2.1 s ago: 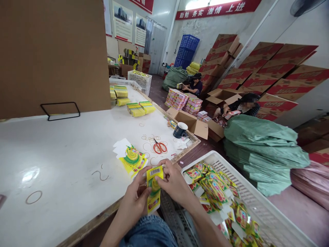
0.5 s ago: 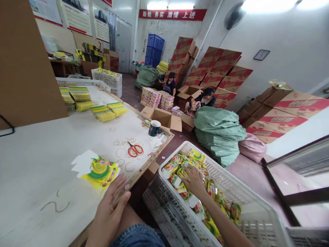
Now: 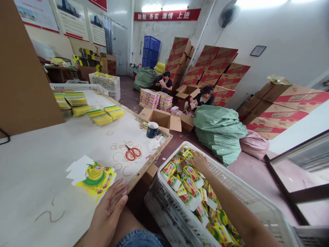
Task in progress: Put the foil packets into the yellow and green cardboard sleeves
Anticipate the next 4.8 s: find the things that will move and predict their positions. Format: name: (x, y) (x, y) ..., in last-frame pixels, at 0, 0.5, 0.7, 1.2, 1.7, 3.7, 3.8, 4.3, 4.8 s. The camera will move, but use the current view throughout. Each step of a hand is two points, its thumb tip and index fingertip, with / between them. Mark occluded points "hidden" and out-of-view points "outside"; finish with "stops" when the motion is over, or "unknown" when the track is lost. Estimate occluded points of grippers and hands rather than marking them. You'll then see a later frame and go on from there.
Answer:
yellow and green cardboard sleeve: (94, 176) (94, 176) (94, 176) (105, 182) (111, 207) (126, 204) (126, 208) (132, 216) hidden
yellow and green cardboard sleeve: hidden hidden hidden hidden (83, 185) (83, 185) (83, 185) (83, 185) (99, 184)
left hand: (127, 194)/(123, 181) (126, 196)/(124, 184) (110, 191)/(108, 179) (115, 199)/(114, 182) (92, 211)/(108, 189) unknown
right hand: (190, 158)/(191, 153) (195, 166)/(196, 161) (178, 168)/(176, 166) (113, 179)/(115, 175) (110, 194)/(114, 190) (128, 201)/(123, 185) (128, 199)/(123, 185) (135, 188)/(131, 185) (121, 178)/(123, 174)

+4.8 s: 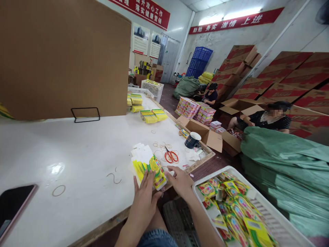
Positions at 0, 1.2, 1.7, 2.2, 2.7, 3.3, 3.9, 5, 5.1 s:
yellow and green cardboard sleeve: (151, 169) (154, 186) (164, 191) (170, 202) (168, 199) (168, 199) (179, 205) hidden hidden
yellow and green cardboard sleeve: hidden hidden (149, 166) (149, 166) (149, 166) (149, 166) (149, 166) (155, 186) (157, 188)
left hand: (156, 191)/(157, 172) (153, 180)/(154, 174) (161, 189)/(153, 170) (167, 199)/(159, 173) (167, 198)/(164, 176) (167, 198)/(164, 175) (175, 198)/(174, 178) (152, 184)/(158, 173) (155, 188)/(159, 174)
right hand: (168, 173)/(168, 170) (161, 187)/(161, 191) (170, 183)/(169, 168) (176, 178)/(171, 171) (169, 187)/(167, 177) (169, 189)/(168, 177) (188, 185)/(185, 183) (162, 184)/(160, 183) (161, 186)/(160, 183)

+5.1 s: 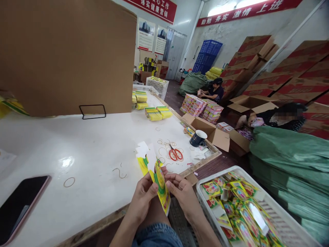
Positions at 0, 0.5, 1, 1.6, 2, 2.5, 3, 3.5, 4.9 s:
yellow and green cardboard sleeve: (160, 183) (162, 181) (173, 199) (169, 191) (169, 191) (175, 196) hidden hidden hidden
yellow and green cardboard sleeve: (143, 160) (143, 160) (143, 160) (143, 160) (143, 160) (143, 160) (156, 168) (157, 179) (174, 196)
left hand: (158, 183)/(163, 170) (161, 179)/(149, 165) (171, 193)/(164, 174) (169, 189)/(167, 172) (169, 189)/(167, 171) (173, 189)/(171, 171) (163, 186)/(165, 171) (153, 175)/(159, 166) (170, 191)/(165, 174)
right hand: (165, 182)/(163, 178) (166, 183)/(169, 180) (176, 177)/(174, 181) (173, 185)/(171, 171) (170, 185)/(170, 171) (184, 178)/(180, 174) (169, 169)/(170, 163) (166, 176)/(164, 174) (178, 172)/(170, 173)

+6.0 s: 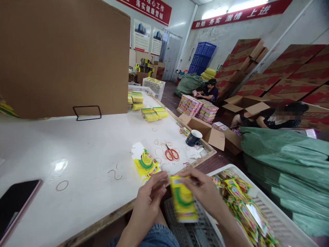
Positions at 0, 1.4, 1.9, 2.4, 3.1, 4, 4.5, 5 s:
yellow and green cardboard sleeve: (145, 162) (150, 178) (162, 187) (167, 196) (162, 192) (211, 192) hidden hidden
yellow and green cardboard sleeve: hidden hidden (146, 161) (146, 161) (146, 161) (146, 161) (152, 168) (153, 184)
left hand: (165, 187)/(165, 173) (150, 175)/(150, 170) (159, 185)/(150, 166) (164, 192)/(159, 170) (163, 190)/(159, 171) (163, 184)/(162, 169) (156, 186)/(156, 170) (147, 181)/(152, 167)
right hand: (186, 178)/(184, 178) (158, 181)/(157, 185) (166, 174)/(164, 162) (171, 173)/(166, 164) (166, 181)/(165, 171) (202, 180)/(201, 178) (161, 167)/(162, 162) (159, 180)/(157, 179)

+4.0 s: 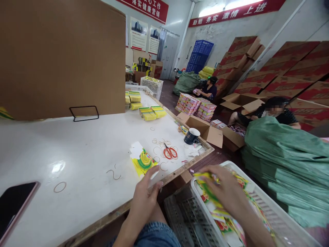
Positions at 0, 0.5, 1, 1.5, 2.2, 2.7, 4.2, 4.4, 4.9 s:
yellow and green cardboard sleeve: (143, 161) (149, 167) (149, 183) (147, 185) (159, 187) (167, 201) (180, 198) (223, 182) hidden
yellow and green cardboard sleeve: hidden hidden hidden hidden (141, 161) (141, 161) (141, 161) (144, 163) (155, 168)
left hand: (160, 182)/(159, 168) (154, 185)/(154, 169) (144, 180)/(150, 167) (146, 182)/(151, 168) (154, 183)/(146, 164) (162, 193)/(156, 172) (163, 187)/(162, 169) (153, 179)/(149, 163) (147, 175)/(142, 162)
right hand: (199, 177)/(198, 175) (158, 166)/(159, 161) (156, 179)/(155, 178) (155, 184)/(153, 180) (165, 175)/(164, 161) (166, 176)/(166, 182) (185, 177)/(181, 174) (208, 174)/(207, 170) (163, 165)/(163, 164)

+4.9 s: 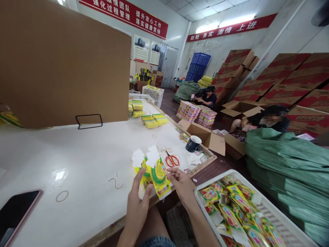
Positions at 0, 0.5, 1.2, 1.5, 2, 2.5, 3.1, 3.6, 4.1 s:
yellow and green cardboard sleeve: (158, 176) (153, 188) (168, 206) (169, 203) (167, 202) (167, 203) (163, 196) (170, 203) hidden
yellow and green cardboard sleeve: (141, 167) (141, 167) (141, 167) (141, 167) (141, 167) (141, 167) (141, 167) (141, 167) (148, 170)
left hand: (151, 183)/(145, 170) (152, 186)/(155, 179) (165, 200)/(159, 181) (166, 197)/(159, 176) (167, 197)/(162, 178) (166, 197)/(160, 178) (165, 196)/(160, 177) (169, 199)/(164, 181) (160, 189)/(156, 172)
right hand: (166, 173)/(166, 172) (158, 189)/(158, 187) (169, 183)/(167, 187) (173, 180)/(168, 171) (168, 189)/(166, 178) (168, 193)/(165, 179) (165, 189)/(164, 177) (168, 185)/(165, 182) (210, 184)/(208, 180)

